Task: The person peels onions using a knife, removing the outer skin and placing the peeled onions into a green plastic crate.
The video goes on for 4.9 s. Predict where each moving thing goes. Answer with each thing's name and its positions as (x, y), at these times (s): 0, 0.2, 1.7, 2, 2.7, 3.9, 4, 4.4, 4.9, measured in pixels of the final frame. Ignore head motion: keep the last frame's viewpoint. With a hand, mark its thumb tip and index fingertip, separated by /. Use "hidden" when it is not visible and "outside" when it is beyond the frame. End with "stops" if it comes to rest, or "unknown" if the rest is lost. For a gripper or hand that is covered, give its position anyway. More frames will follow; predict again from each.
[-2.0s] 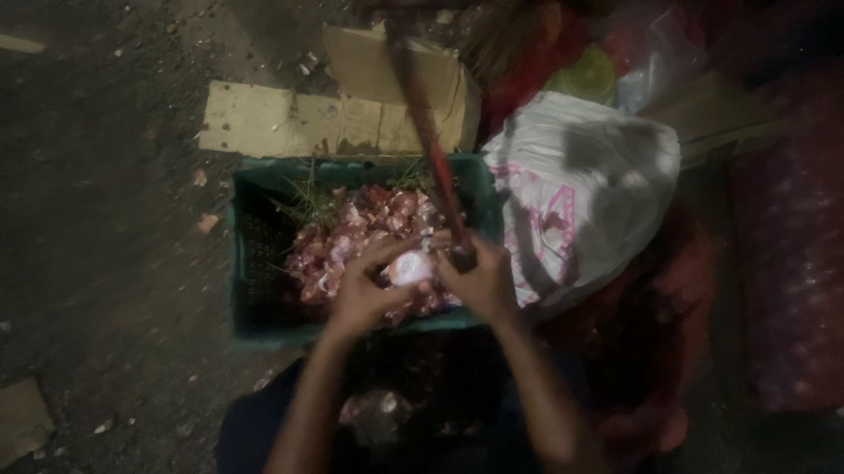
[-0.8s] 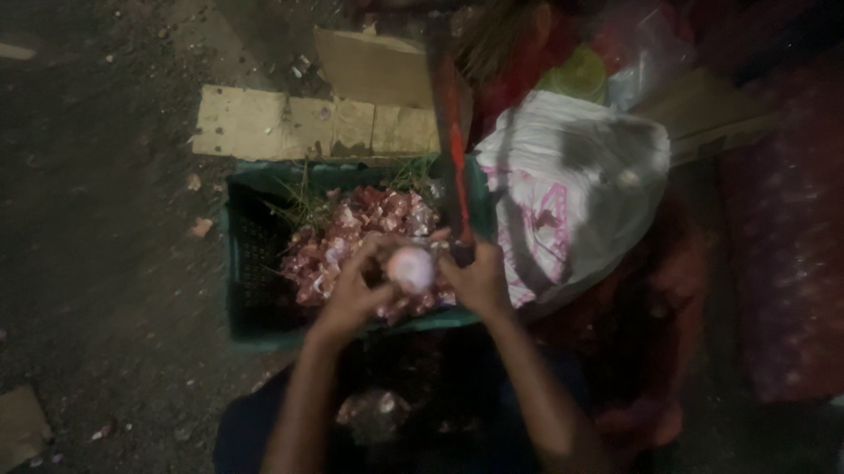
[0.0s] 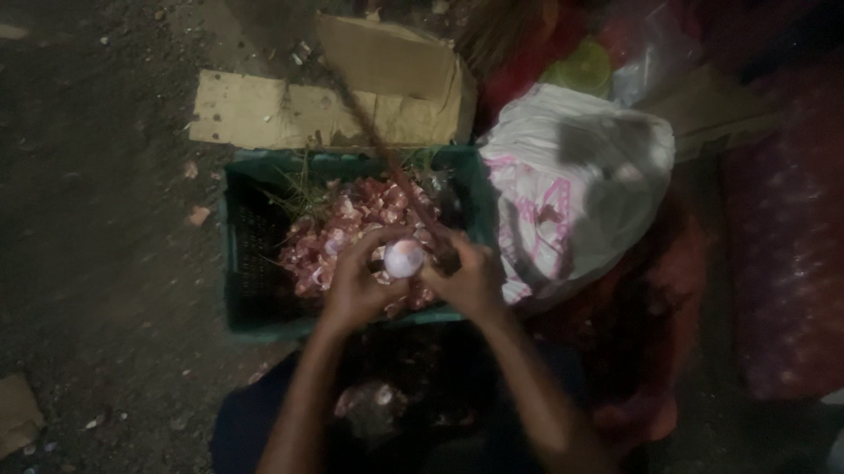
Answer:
long knife with red stripe: (389, 165) (431, 152) (431, 154) (443, 189) hidden hidden hidden hidden (491, 249)
red onion: hidden hidden hidden hidden hidden hidden hidden (476, 228) (473, 321)
left hand: (410, 282)/(409, 233) (417, 296)/(412, 242) (406, 264)/(380, 209) (424, 264)/(399, 205) (390, 240)/(382, 209) (480, 191)/(493, 163) (487, 202)/(507, 172) (468, 215)/(473, 192) (482, 343)/(469, 287)
right hand: (425, 262)/(434, 231) (430, 243)/(438, 227) (426, 237)/(431, 225) (425, 242)/(421, 237) (523, 53)/(536, 57) (478, 239)/(486, 229) (474, 245)/(484, 233) (478, 243)/(492, 232) (502, 326)/(488, 323)

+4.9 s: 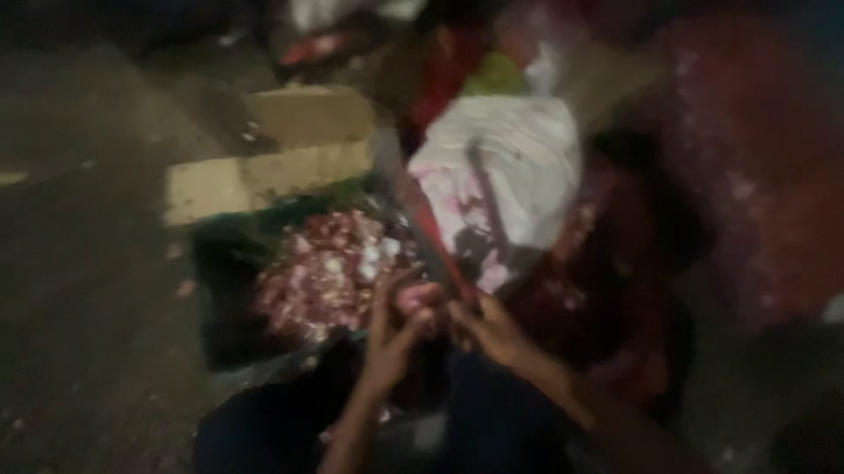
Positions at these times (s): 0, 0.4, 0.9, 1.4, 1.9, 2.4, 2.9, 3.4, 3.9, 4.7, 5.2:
long knife with red stripe: (433, 244) (385, 306) (345, 286) (339, 291) (377, 178) (403, 195) (356, 250) (328, 245) (377, 193) (437, 168) (402, 199)
red onion: (418, 299) (334, 296) (341, 306) (347, 279) (353, 254) (358, 254) (344, 272) (368, 282) (358, 247) (366, 242) (379, 246)
left hand: (426, 314)/(411, 274) (312, 282)/(340, 278) (328, 285)/(347, 288) (328, 328)/(331, 275) (365, 246)/(352, 248) (355, 245)/(367, 236) (309, 250)/(347, 251) (345, 270)/(362, 262) (339, 236)/(362, 230) (369, 251)/(365, 221) (388, 264)/(374, 229)
right hand: (454, 306)/(447, 309) (405, 360)/(393, 360) (362, 326)/(356, 340) (349, 350)/(347, 335) (379, 258)/(385, 246) (400, 248)/(396, 254) (379, 289)/(368, 300) (349, 300)/(340, 316) (373, 281)/(380, 272) (402, 232)/(411, 223) (386, 247)/(390, 233)

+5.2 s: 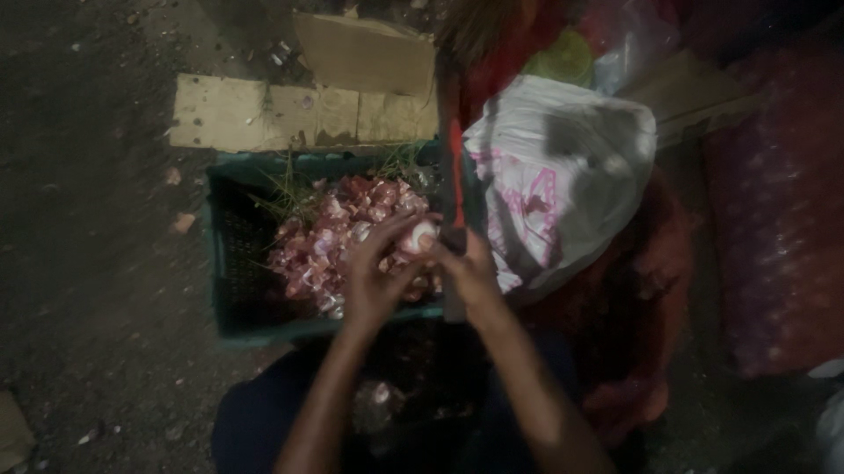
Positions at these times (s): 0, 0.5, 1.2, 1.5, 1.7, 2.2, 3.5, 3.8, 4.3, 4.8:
long knife with red stripe: (452, 184) (432, 190) (460, 148) hidden hidden hidden (352, 201) (364, 158) (363, 180) (360, 159)
red onion: (418, 238) (418, 258) (409, 237) (377, 223) (380, 224) (379, 230) (385, 229) (382, 231) (385, 231) (377, 228)
left hand: (428, 264)/(417, 220) (397, 247)/(397, 222) (409, 256)/(396, 214) (392, 247)/(364, 202) (392, 250)/(365, 207) (393, 254)/(363, 216) (393, 256)/(372, 210) (393, 254)/(370, 212) (398, 256)/(366, 222) (386, 250)/(359, 217)
right hand: (427, 242)/(427, 220) (432, 270)/(426, 232) (423, 262)/(444, 210) (420, 269)/(423, 248) (428, 254)/(428, 237) (426, 260)/(414, 245) (421, 262)/(420, 245) (432, 249)/(429, 233) (420, 256)/(423, 243) (422, 254)/(418, 247)

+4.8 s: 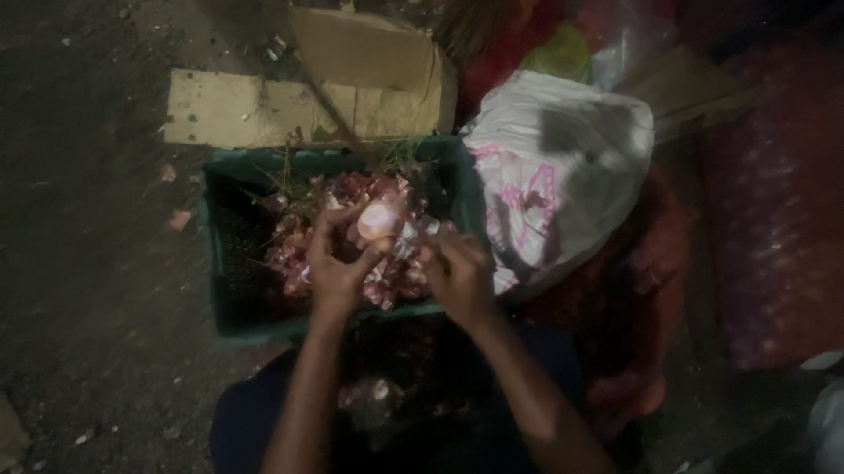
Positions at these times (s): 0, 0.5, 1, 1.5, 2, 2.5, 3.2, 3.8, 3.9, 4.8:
long knife with red stripe: (363, 151) (367, 152) (372, 152) (372, 201) (451, 144) (449, 144) hidden hidden hidden (380, 152)
red onion: (380, 221) (378, 219) (387, 224) (387, 219) (398, 229) (389, 231) (371, 222) (378, 222) (379, 220) (392, 227)
left hand: (389, 243)/(362, 210) (387, 244)/(358, 210) (390, 246)/(367, 211) (388, 242)/(370, 191) (407, 248)/(391, 196) (390, 237)/(381, 201) (386, 243)/(363, 195) (392, 249)/(366, 201) (395, 250)/(370, 200) (400, 258)/(380, 201)
right hand: (425, 247)/(421, 240) (420, 259)/(423, 247) (429, 241)/(430, 228) (429, 257)/(428, 242) (422, 242)/(430, 229) (424, 242)/(433, 235) (421, 246)/(420, 234) (424, 250)/(429, 238) (425, 250)/(429, 239) (432, 240)/(443, 224)

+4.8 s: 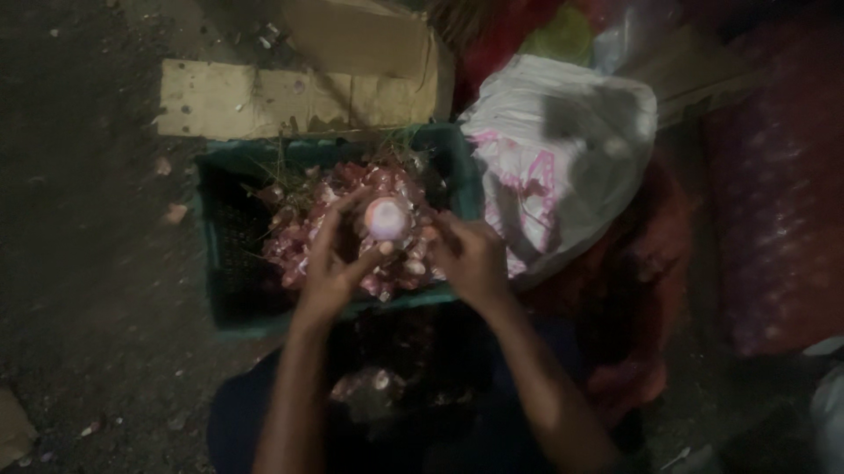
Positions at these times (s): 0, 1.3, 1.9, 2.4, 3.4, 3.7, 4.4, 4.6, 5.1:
long knife with red stripe: (372, 142) hidden (365, 218) (410, 149) (365, 216) (373, 197) (391, 153) (456, 132) (434, 138)
red onion: (385, 219) (381, 223) (379, 220) (391, 229) (375, 219) (377, 221) (388, 227) (403, 238) (400, 245)
left hand: (393, 251)/(373, 193) (387, 244)/(365, 201) (388, 243)/(362, 203) (388, 251)/(380, 205) (387, 237)/(364, 196) (388, 242)/(369, 194) (401, 251)/(385, 202) (409, 264)/(401, 211) (400, 270)/(396, 220)
right hand: (427, 231)/(438, 214) (419, 236)/(418, 218) (415, 252)/(414, 235) (420, 246)/(433, 222) (416, 249)/(414, 233) (416, 241)/(423, 238) (430, 231)/(426, 220) stops

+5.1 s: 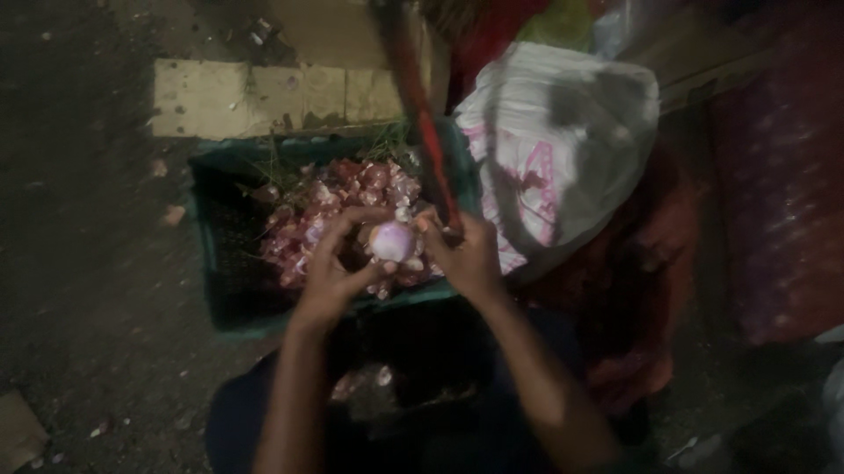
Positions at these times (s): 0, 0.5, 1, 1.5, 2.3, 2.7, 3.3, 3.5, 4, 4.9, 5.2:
long knife with red stripe: (425, 132) (350, 139) (350, 178) (353, 166) (398, 135) (344, 190) (356, 203) (354, 198) (347, 170) (340, 183) (337, 188)
red onion: (392, 242) (366, 221) (370, 220) (369, 217) (377, 221) (372, 220) (366, 216) (362, 219) (363, 218) (357, 214) (355, 211)
left hand: (393, 268)/(388, 217) (378, 239)/(363, 197) (380, 242)/(354, 197) (387, 240)/(360, 196) (384, 245)/(372, 199) (383, 241)/(355, 198) (379, 237)/(352, 195) (380, 242)/(347, 205) (385, 242)/(348, 214) (376, 240)/(337, 213) (373, 235)/(335, 213)
right hand: (422, 224)/(424, 220) (419, 236)/(419, 226) (413, 233)/(409, 214) (416, 228)/(416, 209) (428, 224)/(421, 229) (406, 243)/(407, 232) (405, 251)/(407, 236) (404, 242)/(405, 233) (407, 243)/(407, 237) (405, 251)/(404, 245) (401, 248)/(401, 237)

